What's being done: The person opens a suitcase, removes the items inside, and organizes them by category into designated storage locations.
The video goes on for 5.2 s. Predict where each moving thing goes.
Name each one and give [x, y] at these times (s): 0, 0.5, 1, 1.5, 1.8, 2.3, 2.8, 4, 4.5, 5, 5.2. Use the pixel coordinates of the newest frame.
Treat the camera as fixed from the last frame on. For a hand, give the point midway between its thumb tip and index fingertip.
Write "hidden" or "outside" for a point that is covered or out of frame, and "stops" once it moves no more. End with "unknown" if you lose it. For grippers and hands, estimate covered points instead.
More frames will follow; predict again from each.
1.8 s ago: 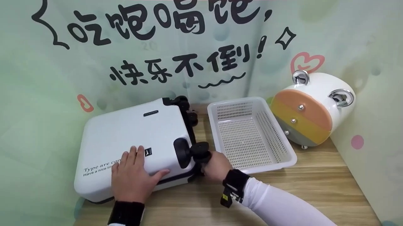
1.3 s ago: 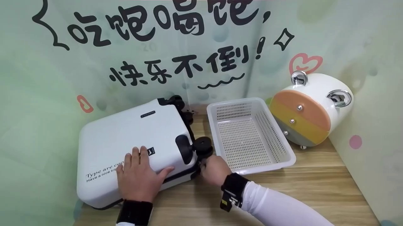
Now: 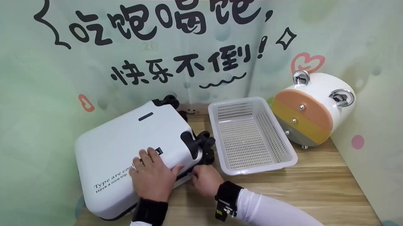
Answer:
white hard-shell suitcase: [137, 157] [137, 156] [136, 158] [137, 157] [132, 154] [127, 151] [127, 151] [132, 149] [129, 149] [130, 147] [134, 145]
left hand: [165, 153] [170, 149] [196, 139] [194, 143] [184, 153] [171, 155] [164, 146] [183, 143] [193, 122] [191, 124] [193, 128]
right hand: [192, 174] [215, 143] [233, 133] [234, 133] [235, 134] [236, 134] [238, 135] stops

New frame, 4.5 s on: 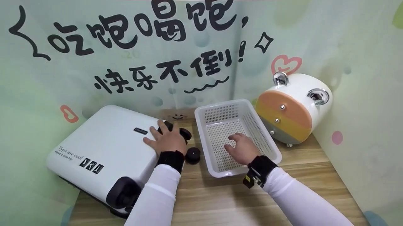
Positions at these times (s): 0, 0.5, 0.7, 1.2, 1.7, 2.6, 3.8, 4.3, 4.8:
white hard-shell suitcase: [115, 158] [115, 156] [120, 154] [133, 146] [143, 147] [148, 147] [142, 144] stops
left hand: [178, 127] [177, 130] [179, 133] [180, 146] [183, 161] [182, 169] [160, 169] [147, 174] [130, 172]

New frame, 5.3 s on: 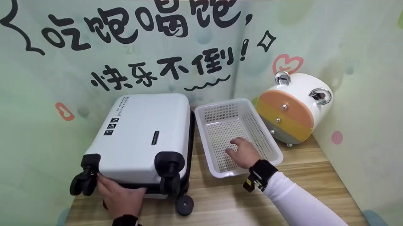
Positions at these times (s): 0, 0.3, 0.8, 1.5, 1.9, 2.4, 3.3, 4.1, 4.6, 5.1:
white hard-shell suitcase: [140, 144] [141, 143] [139, 144] [133, 142] [121, 139] [112, 139] [107, 140] stops
left hand: [121, 174] [116, 176] [113, 175] [95, 169] [86, 169] [76, 169] [73, 174] [74, 176] [77, 177] [101, 157]
right hand: [228, 141] [228, 141] [228, 142] [227, 142] [227, 143] [227, 144] [227, 144] [227, 144] [226, 145] [219, 141]

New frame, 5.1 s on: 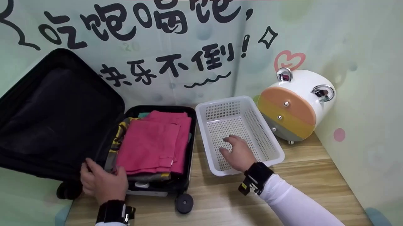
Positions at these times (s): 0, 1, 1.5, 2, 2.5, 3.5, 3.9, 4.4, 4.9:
folded pink garment: [155, 143] [156, 142] [155, 142] [155, 140] [164, 122] [226, 122] [230, 128] [232, 136] [231, 137]
left hand: [102, 157] [129, 150] [125, 146] [130, 141] [142, 126] [211, 130] [214, 135] [212, 140] [212, 145]
right hand: [220, 140] [175, 137] [166, 141] [170, 139] [184, 120] [245, 118] [248, 124] [250, 127] [251, 132]

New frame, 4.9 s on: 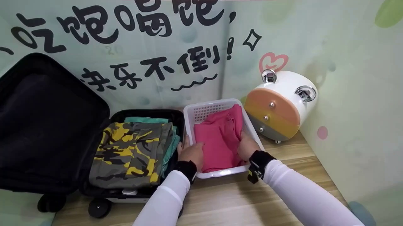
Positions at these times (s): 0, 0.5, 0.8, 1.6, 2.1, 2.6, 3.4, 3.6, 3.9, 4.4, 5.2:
folded grey and yellow camouflage garment: [131, 155] [131, 155] [131, 155] [126, 157] [121, 157] [120, 157] [121, 156] stops
left hand: [200, 147] [199, 146] [196, 140] [128, 137] [102, 151] [105, 162] [109, 161] [110, 161] stops
right hand: [238, 133] [239, 132] [235, 129] [184, 131] [162, 144] [156, 153] [154, 154] [150, 154] [146, 156] [151, 155] [160, 154]

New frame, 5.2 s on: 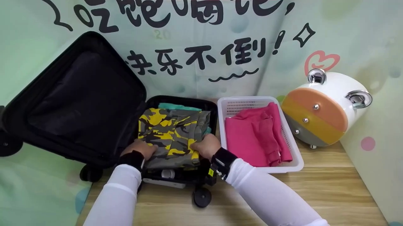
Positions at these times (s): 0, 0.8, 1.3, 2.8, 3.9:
folded grey and yellow camouflage garment: [173, 137] [174, 137] [174, 137] [188, 111] [258, 119]
left hand: [147, 140] [156, 143] [158, 143] [173, 109] [243, 123]
right hand: [194, 143] [188, 137] [189, 137] [212, 117] [281, 125]

